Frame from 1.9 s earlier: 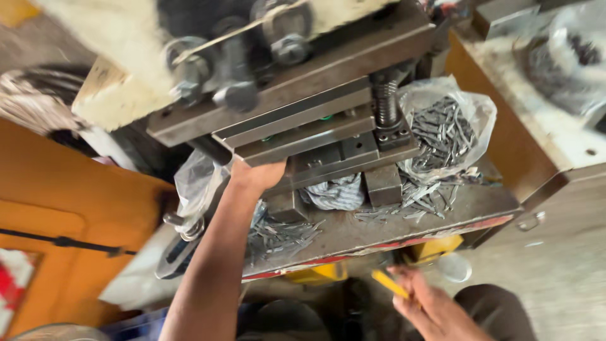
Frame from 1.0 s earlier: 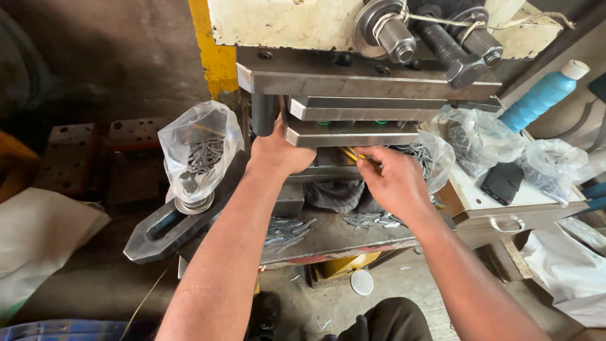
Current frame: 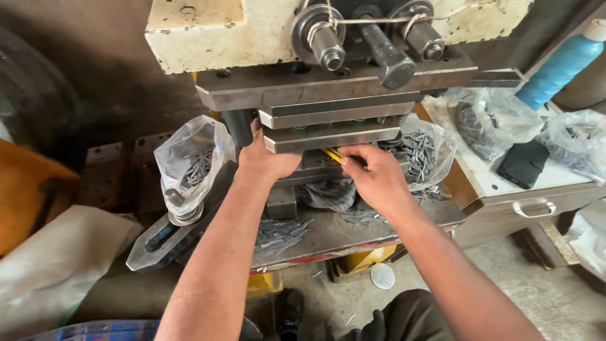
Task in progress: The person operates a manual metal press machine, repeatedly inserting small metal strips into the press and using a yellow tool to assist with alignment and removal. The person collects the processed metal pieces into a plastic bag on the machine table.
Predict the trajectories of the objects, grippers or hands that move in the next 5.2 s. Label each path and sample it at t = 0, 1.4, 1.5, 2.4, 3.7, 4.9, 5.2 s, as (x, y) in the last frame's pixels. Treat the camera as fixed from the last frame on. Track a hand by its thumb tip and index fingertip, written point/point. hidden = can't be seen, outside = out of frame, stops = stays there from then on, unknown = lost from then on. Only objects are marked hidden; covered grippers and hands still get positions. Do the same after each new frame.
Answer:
yellow utility knife: (339, 158) (346, 283) (345, 288) (343, 157) (354, 180) (345, 312) (354, 302)
left hand: (301, 140)/(291, 114) (300, 138)/(297, 123) (300, 137)/(297, 123) (305, 138)/(297, 126) (295, 139)/(291, 128) (297, 142)/(292, 130) (307, 151)/(301, 135)
right hand: (344, 162)/(342, 153) (360, 298)/(353, 285) (361, 303)/(354, 289) (348, 163)/(345, 152) (363, 195)/(361, 180) (358, 326)/(353, 313) (367, 317)/(361, 304)

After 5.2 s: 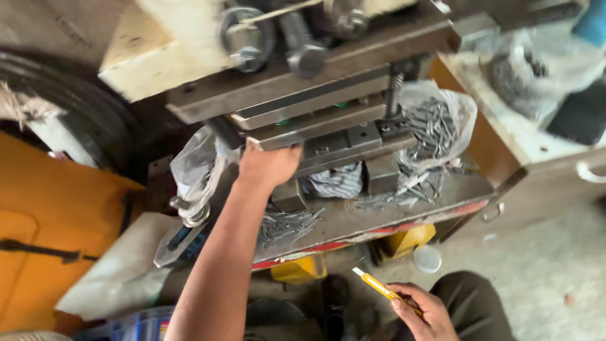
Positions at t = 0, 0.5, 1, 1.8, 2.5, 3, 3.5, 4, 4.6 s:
yellow utility knife: (381, 287) (327, 320) (311, 327) (305, 312) (306, 324) outside outside outside (327, 325)
left hand: (302, 141)/(296, 126) (348, 316)/(350, 290) (312, 296)/(322, 294) (314, 291)/(323, 294) (325, 326)/(320, 307) (330, 332)/(324, 312) outside outside (335, 331)/(325, 329)
right hand: (396, 302)/(389, 289) (353, 328)/(351, 310) (292, 187)/(288, 137) (303, 170)/(308, 118) (351, 334)/(351, 295) outside outside outside outside

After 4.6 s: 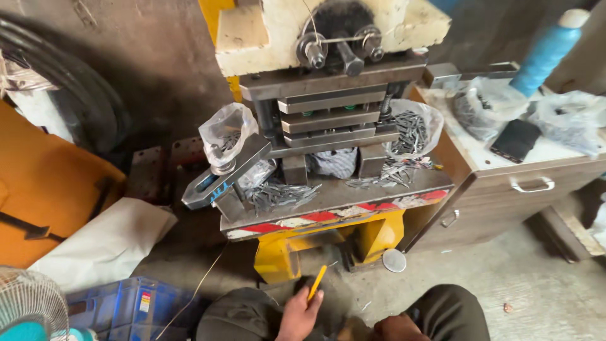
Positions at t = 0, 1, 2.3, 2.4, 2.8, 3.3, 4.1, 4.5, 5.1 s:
yellow utility knife: (316, 283) (292, 128) (300, 128) (301, 129) (298, 131) (293, 133) (306, 269) stops
left hand: (324, 287)/(314, 289) (289, 131)/(289, 127) (299, 129)/(296, 124) (301, 131)/(296, 127) (292, 138)/(290, 137) (288, 144)/(286, 143) (307, 264)/(302, 262) stops
right hand: (375, 336)/(378, 335) (371, 316)/(370, 315) (369, 309)/(365, 308) (369, 310)/(365, 308) (371, 314)/(366, 312) (372, 304)/(370, 301) (286, 146)/(291, 117) (253, 135)/(258, 130) (301, 146)/(306, 121)

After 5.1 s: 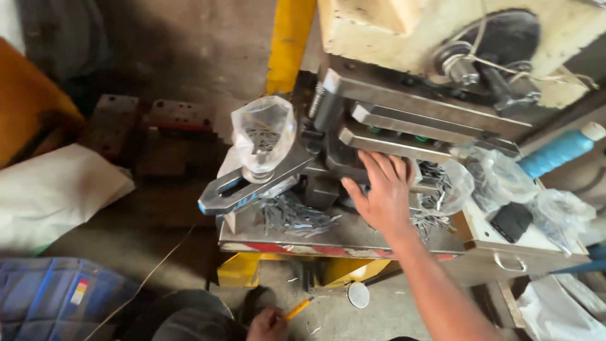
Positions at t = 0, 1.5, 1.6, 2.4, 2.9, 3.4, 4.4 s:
left hand: (298, 306)/(294, 301) (296, 312)/(290, 310) (295, 313)/(290, 308) (294, 317)/(289, 312) (290, 328)/(284, 323) stops
right hand: (345, 183)/(361, 158) (343, 184)/(354, 143) (345, 174)/(359, 137) (347, 175)/(367, 147) (347, 250)/(348, 243) (312, 262)/(315, 240) (380, 237)/(387, 237)

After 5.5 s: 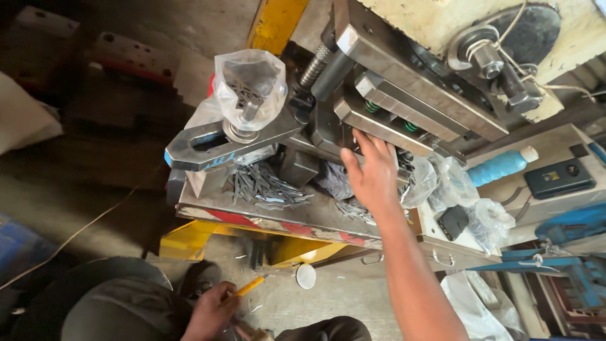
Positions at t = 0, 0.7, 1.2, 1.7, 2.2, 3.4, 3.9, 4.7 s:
yellow utility knife: (247, 288) (248, 288) (251, 288) (250, 288) (250, 287) (343, 165) (356, 152) (277, 195)
left hand: (240, 298)/(238, 292) (240, 298)/(238, 295) (243, 297)/(240, 296) (243, 297)/(240, 295) (242, 297)/(239, 296) (334, 174)/(328, 166) (355, 156)/(350, 152) (264, 206)/(263, 198)
right hand: (346, 152)/(357, 130) (338, 139)/(352, 118) (340, 139)/(351, 116) (337, 151)/(354, 117) (332, 153)/(361, 115) (328, 227)/(330, 212) (330, 232)/(332, 218) (362, 174)/(379, 151)

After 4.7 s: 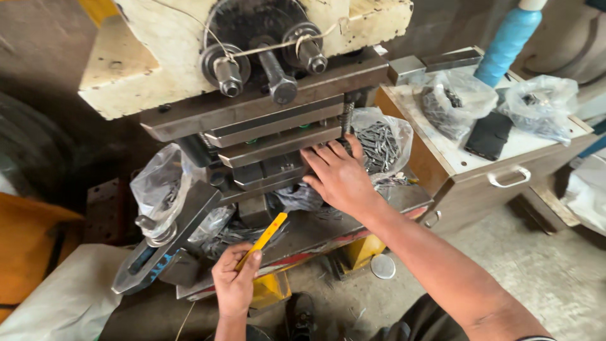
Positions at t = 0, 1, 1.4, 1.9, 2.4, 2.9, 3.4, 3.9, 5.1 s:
yellow utility knife: (265, 238) (260, 213) (265, 168) (269, 169) (271, 163) (266, 215) (257, 227) (260, 231) (264, 228)
small metal strip: hidden (341, 213) (338, 217) (338, 217) (338, 216) (334, 212) (328, 182) (321, 149) hidden
left hand: (257, 255)/(253, 248) (249, 237)/(248, 234) (263, 172)/(261, 170) (267, 174)/(264, 173) (266, 168)/(265, 168) (250, 235)/(249, 233) (242, 245)/(241, 244) (250, 245)/(248, 245) (259, 241)/(260, 239)
right hand: (307, 181)/(305, 152) (352, 214)/(353, 206) (347, 221)/(350, 212) (348, 223)/(350, 213) (347, 223)/(349, 214) (343, 215)/(346, 202) (289, 180)/(301, 139) (325, 159)/(323, 153) (302, 159)/(307, 130)

